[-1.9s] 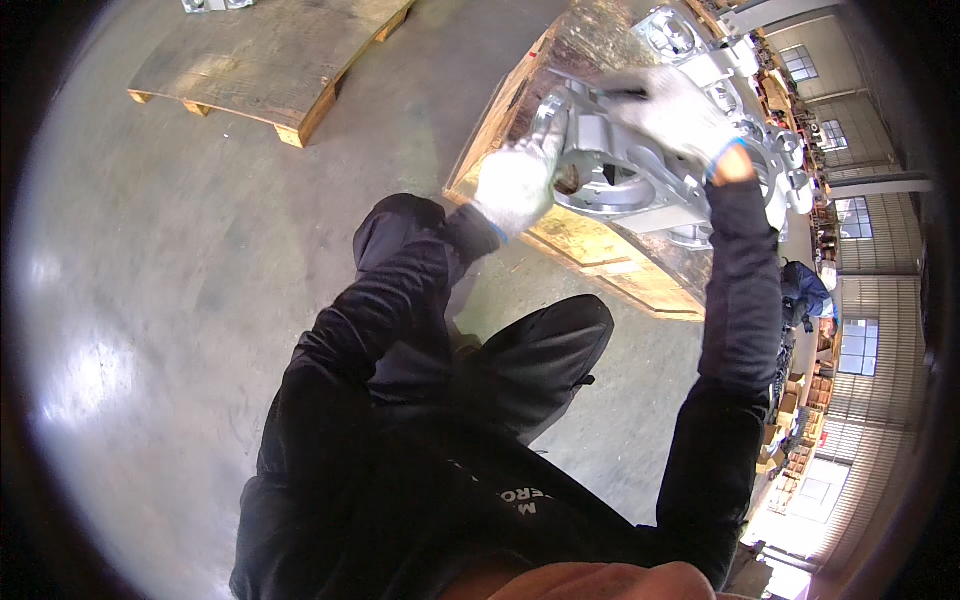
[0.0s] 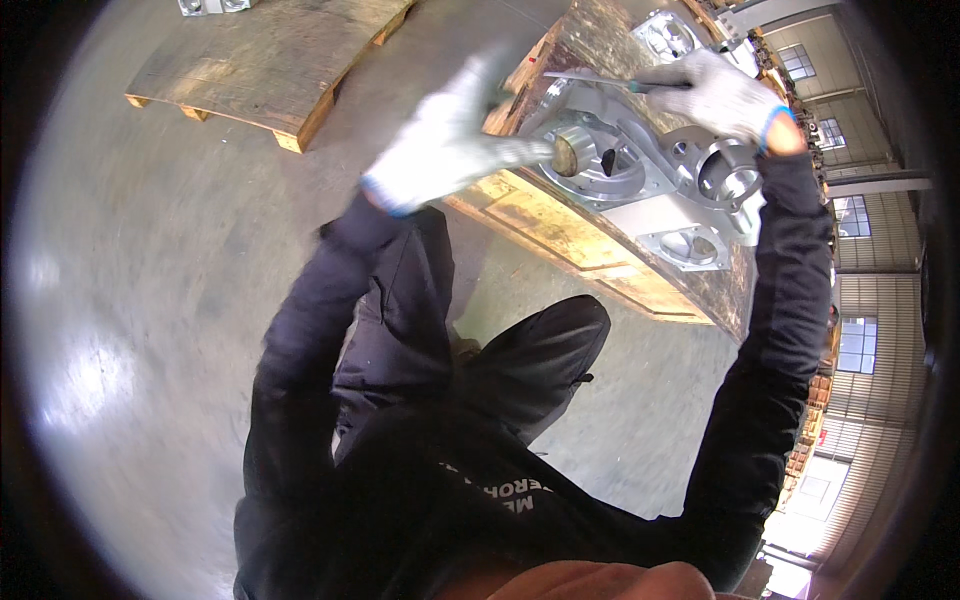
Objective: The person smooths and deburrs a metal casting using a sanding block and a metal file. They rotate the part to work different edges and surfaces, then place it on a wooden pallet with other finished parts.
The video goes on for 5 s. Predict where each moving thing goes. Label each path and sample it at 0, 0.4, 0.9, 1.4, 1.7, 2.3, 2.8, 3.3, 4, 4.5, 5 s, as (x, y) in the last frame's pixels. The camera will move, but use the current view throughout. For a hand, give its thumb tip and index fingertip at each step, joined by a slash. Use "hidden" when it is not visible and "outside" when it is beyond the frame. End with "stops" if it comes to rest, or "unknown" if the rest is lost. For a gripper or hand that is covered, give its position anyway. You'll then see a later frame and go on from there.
metal file with dark handle: (612, 82) (614, 101) (574, 95) (569, 122) (598, 110) (621, 69) (522, 251) (532, 230) (545, 257) (541, 242) (561, 244)
left hand: (538, 162)/(511, 56) (500, 248)/(529, 113) (485, 220)/(515, 119) (546, 141)/outside (498, 199)/(486, 122) (502, 234)/(507, 215) (532, 189)/(536, 207) (531, 162)/(519, 188) (552, 185)/(549, 209) (559, 170)/(554, 198) (558, 174)/(556, 207)
right hand: (653, 95)/(642, 72) (644, 145)/(628, 118) (594, 174)/(584, 119) (612, 163)/(605, 141) (640, 156)/(621, 139) (644, 108)/(644, 95) (522, 305)/(518, 287) (546, 259)/(536, 240) (554, 295)/(577, 263) (543, 279)/(562, 247) (570, 278)/(584, 263)

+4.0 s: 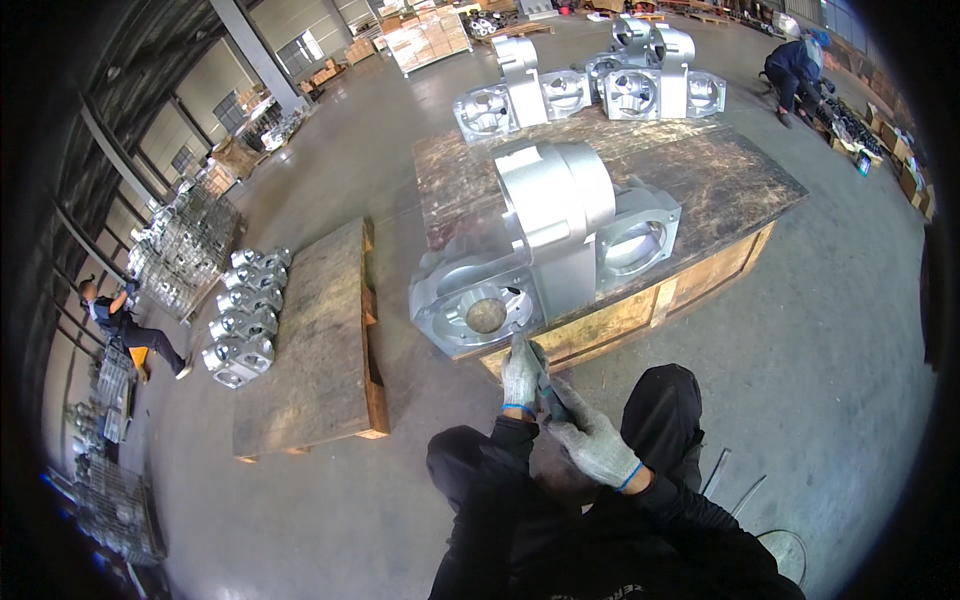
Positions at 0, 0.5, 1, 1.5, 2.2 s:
metal file with dark handle: (546, 388) (535, 381) (549, 368) (535, 325) (557, 312)
left hand: (516, 329)/(534, 345) (508, 317)/(529, 334) (502, 326)/(530, 342) (495, 305)/(532, 326) (528, 301)/(558, 310)
right hand: (548, 423)/(555, 378) (537, 417)/(542, 375) (567, 389)/(577, 363) (548, 337)/(546, 321) (573, 318)/(566, 306)

